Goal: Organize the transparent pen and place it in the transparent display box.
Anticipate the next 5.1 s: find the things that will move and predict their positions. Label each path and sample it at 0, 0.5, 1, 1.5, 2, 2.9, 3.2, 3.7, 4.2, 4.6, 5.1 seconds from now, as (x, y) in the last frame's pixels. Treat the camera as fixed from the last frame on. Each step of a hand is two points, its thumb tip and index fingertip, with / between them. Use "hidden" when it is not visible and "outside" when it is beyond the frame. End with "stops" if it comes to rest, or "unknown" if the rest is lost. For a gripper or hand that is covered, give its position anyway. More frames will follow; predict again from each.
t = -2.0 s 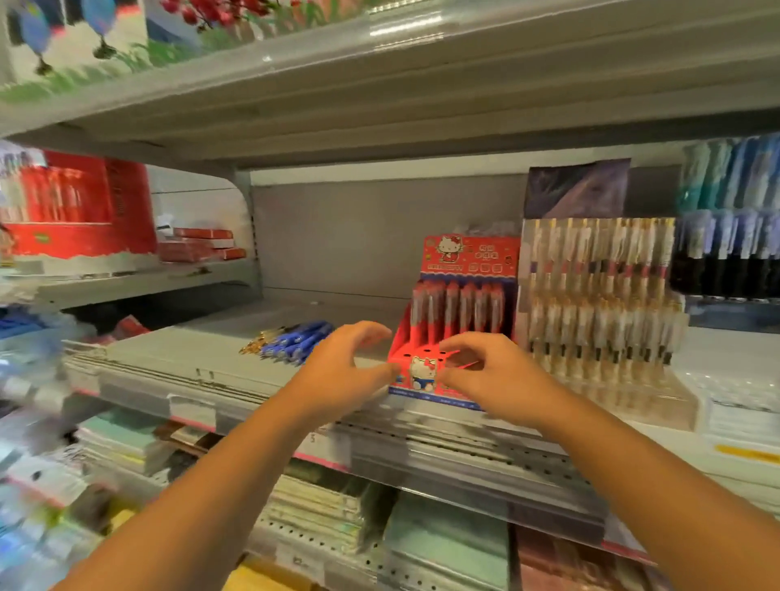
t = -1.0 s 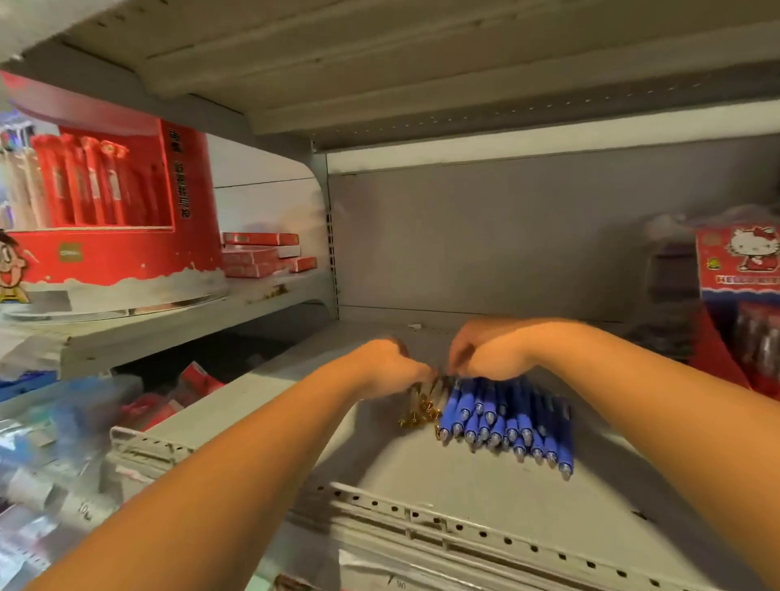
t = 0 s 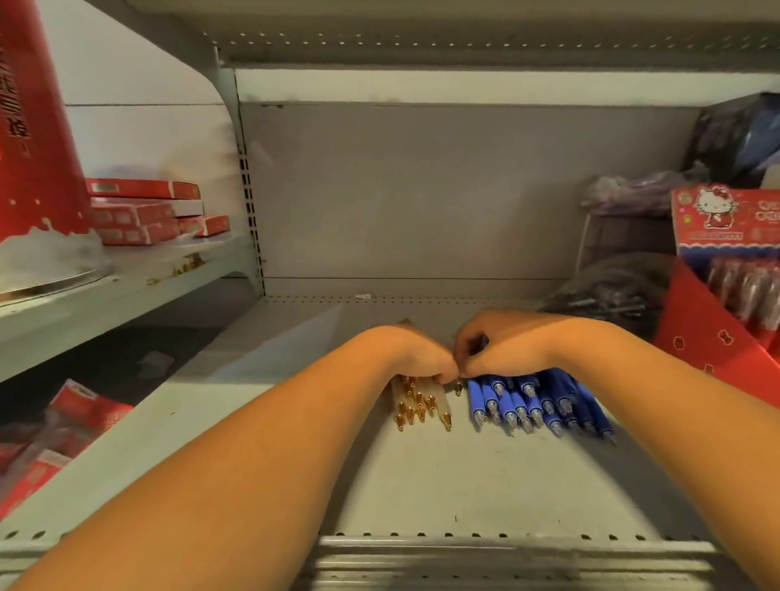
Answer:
bunch of transparent gold-tipped pens: (419, 397) (410, 395) (404, 378) (424, 377) (386, 340) (535, 294) (773, 299) outside outside outside outside
transparent gold-tipped pen: (458, 384) (458, 384) (458, 384) (458, 384) (458, 371) (633, 270) outside outside outside outside outside
left hand: (441, 377)/(427, 377) (435, 382)/(427, 393) (424, 369)/(424, 370) (445, 359)/(439, 360) (410, 324)/(403, 327) (578, 276)/(573, 280) outside outside outside outside outside
right hand: (454, 372)/(455, 374) (481, 369)/(491, 376) (461, 368)/(472, 366) (456, 382)/(467, 359) (463, 364)/(473, 359) (630, 265)/(599, 254) outside outside outside outside outside

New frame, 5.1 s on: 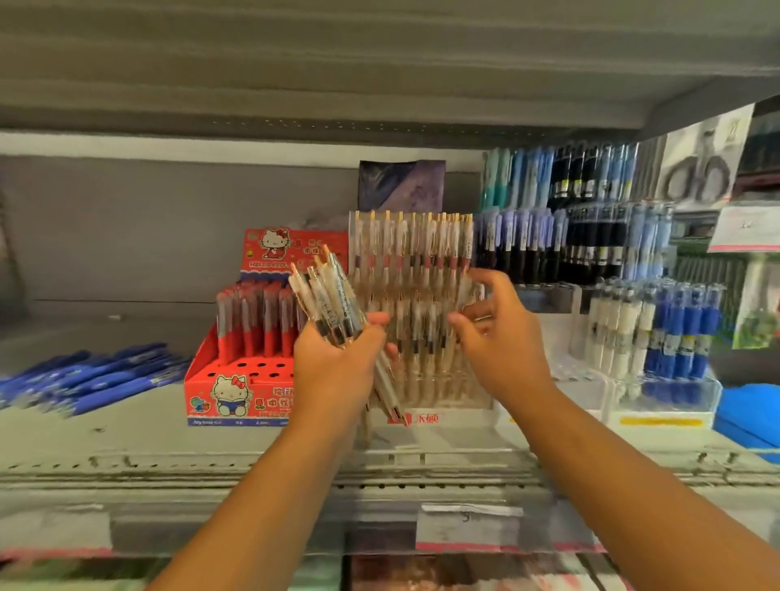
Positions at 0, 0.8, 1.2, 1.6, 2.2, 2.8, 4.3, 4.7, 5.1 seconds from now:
bunch of transparent gold-tipped pens: (344, 327) (357, 323) (370, 326) (378, 327) (363, 326) stops
transparent gold-tipped pen: hidden hidden (385, 313) (423, 300) (476, 311) (473, 338) hidden hidden hidden
transparent gold-tipped pen: hidden hidden hidden hidden hidden hidden (487, 309) (479, 346) (480, 349)
left hand: (381, 320)/(366, 304) (407, 321)/(385, 301) (417, 329)/(409, 300) (419, 329)/(414, 303) (400, 316)/(383, 305) (395, 318)/(381, 306) (395, 318)/(385, 307) (397, 318)/(378, 301) (407, 316)/(380, 291)
right hand: (449, 310)/(464, 271) (405, 325)/(392, 300) (389, 303)/(378, 284) (415, 293)/(411, 289) (467, 295)/(491, 263) (457, 320)/(463, 307) (502, 278)/(496, 261) (484, 318)/(479, 301) (475, 299)/(489, 283)

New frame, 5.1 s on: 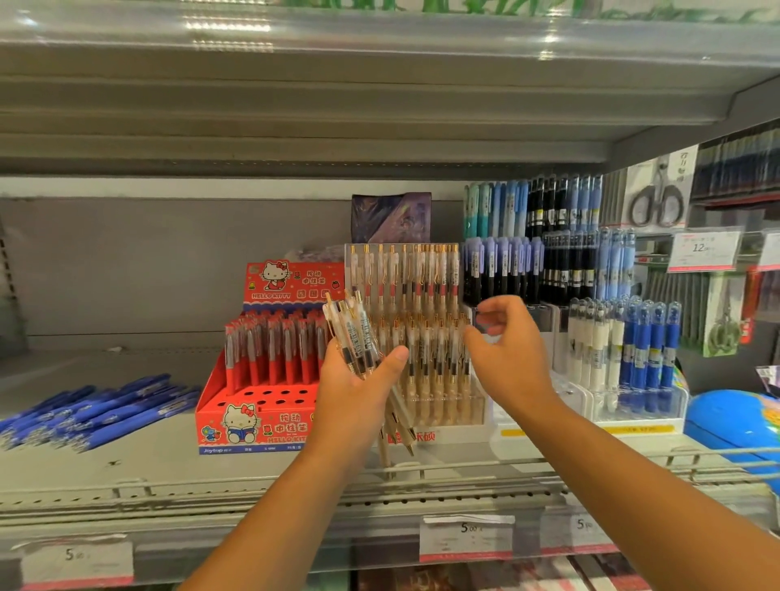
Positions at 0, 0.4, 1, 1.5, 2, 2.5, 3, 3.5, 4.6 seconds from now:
bunch of transparent gold-tipped pens: (362, 352) (344, 350) (290, 358) (265, 364) (269, 362) (260, 363) (259, 361) (262, 362) (270, 361)
transparent gold-tipped pen: hidden (356, 344) (370, 338) (361, 352) (356, 372) (354, 373) stops
transparent gold-tipped pen: hidden hidden hidden hidden hidden (289, 397) (297, 388) (374, 326) (365, 372)
left hand: (403, 343)/(377, 321) (392, 357)/(374, 319) (326, 369)/(306, 334) (292, 359)/(265, 331) (301, 355)/(280, 332) (297, 359)/(276, 338) (300, 341)/(272, 330) (301, 339)/(269, 327) (306, 342)/(278, 329)
right hand: (463, 324)/(475, 309) (363, 337)/(350, 312) (379, 316)/(381, 288) (368, 323)/(365, 302) (359, 356)/(352, 336) (289, 427)/(294, 381) (326, 403)/(312, 379) (373, 341)/(381, 268) (366, 352)/(360, 318)

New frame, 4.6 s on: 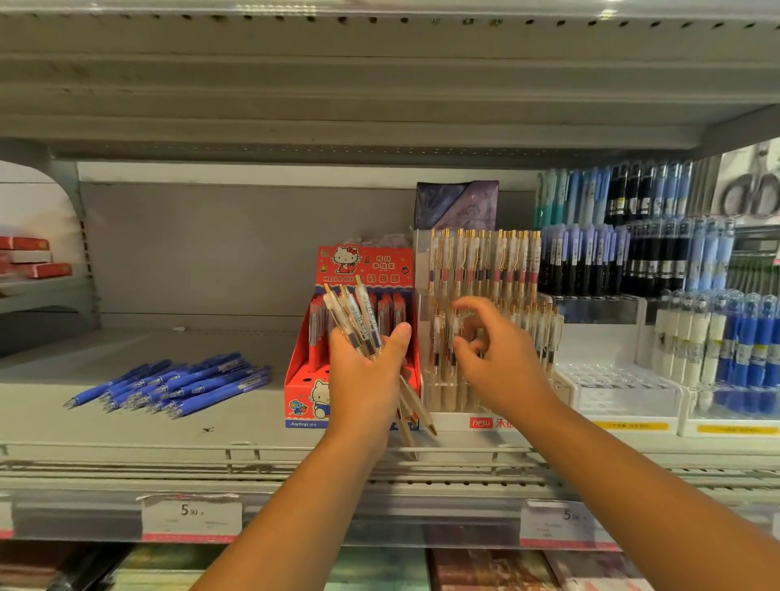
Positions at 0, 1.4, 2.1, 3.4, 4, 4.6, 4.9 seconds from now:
transparent gold-tipped pen: hidden (471, 313) (468, 350) hidden hidden hidden hidden
transparent gold-tipped pen: hidden hidden hidden (412, 391) (407, 386) (466, 352) (498, 319)
left hand: (402, 320)/(370, 307) (387, 335)/(376, 311) (399, 334)/(385, 316) (395, 324)/(383, 309) (393, 320)/(374, 305) (383, 326)/(372, 316) (383, 328)/(370, 313)
right hand: (453, 335)/(449, 299) (463, 329)/(469, 256) (462, 334)/(464, 304) (408, 363)/(415, 339) (413, 413)/(392, 328) (469, 362)/(442, 303) (485, 331)/(510, 263)

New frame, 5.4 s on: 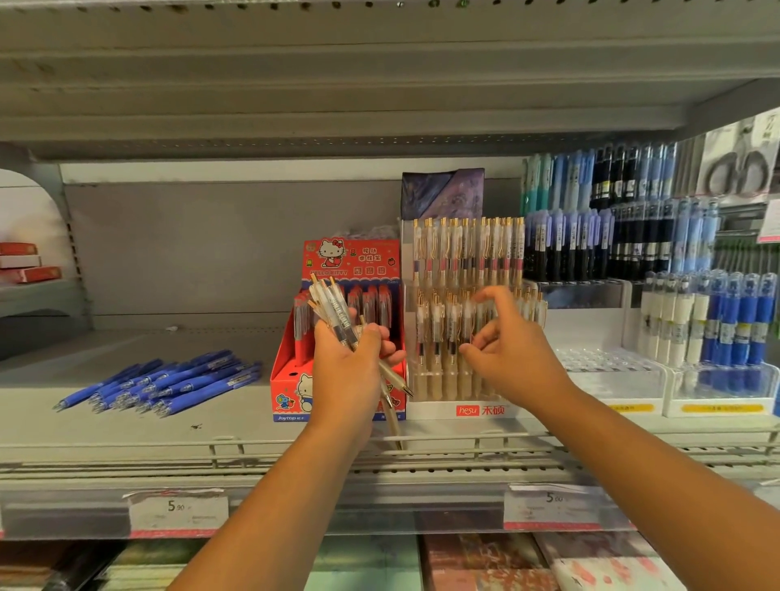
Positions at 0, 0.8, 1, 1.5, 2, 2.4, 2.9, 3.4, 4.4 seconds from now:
bunch of transparent gold-tipped pens: (342, 329) (347, 324) (350, 324) (350, 323) (355, 319) (362, 319) (379, 317) (384, 323) (392, 320)
transparent gold-tipped pen: hidden (390, 369) (391, 368) (460, 332) (491, 326) (492, 344) hidden hidden hidden
transparent gold-tipped pen: hidden hidden hidden hidden hidden (387, 313) (403, 314) (419, 329) (505, 337)
left hand: (368, 323)/(355, 305) (387, 307)/(379, 296) (384, 309)/(387, 294) (377, 311)/(381, 301) (380, 306)/(379, 299) (392, 313)/(394, 303) (404, 321)/(413, 315) (409, 324)/(422, 314) (402, 327)/(415, 324)
right hand: (461, 346)/(468, 298) (396, 344)/(397, 316) (390, 350)/(400, 320) (455, 315)/(458, 274) (485, 305)/(495, 270) (471, 337)/(484, 305) (438, 301)/(436, 281) (417, 301)/(423, 273) (490, 319)/(500, 301)

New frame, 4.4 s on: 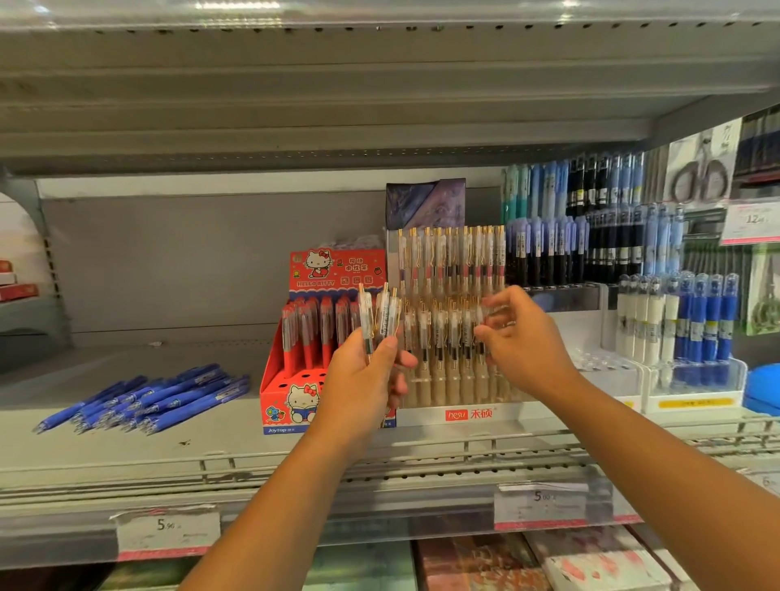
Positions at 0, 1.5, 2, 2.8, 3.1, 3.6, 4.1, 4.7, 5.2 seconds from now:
bunch of transparent gold-tipped pens: (380, 329) (388, 334) (396, 341) (402, 343) (402, 341) (390, 329) (409, 357) (420, 370) (486, 334)
transparent gold-tipped pen: hidden (507, 317) (496, 345) hidden hidden hidden hidden hidden hidden
transparent gold-tipped pen: hidden hidden (407, 348) (412, 355) (417, 356) (510, 318) (525, 316) (519, 339) hidden
left hand: (390, 335)/(403, 332) (396, 340)/(408, 342) (404, 343)/(416, 340) (412, 348)/(424, 349) (420, 351)/(434, 350) (393, 334)/(403, 344) (407, 347)/(414, 333) (421, 364)/(426, 344) (493, 338)/(494, 310)
right hand: (475, 325)/(484, 307) (508, 284)/(517, 266) (492, 311)/(497, 295) (426, 314)/(428, 295) (418, 318)/(425, 293) (517, 282)/(522, 266) (532, 281)/(536, 264) (506, 312)/(511, 299) (523, 301)/(535, 284)

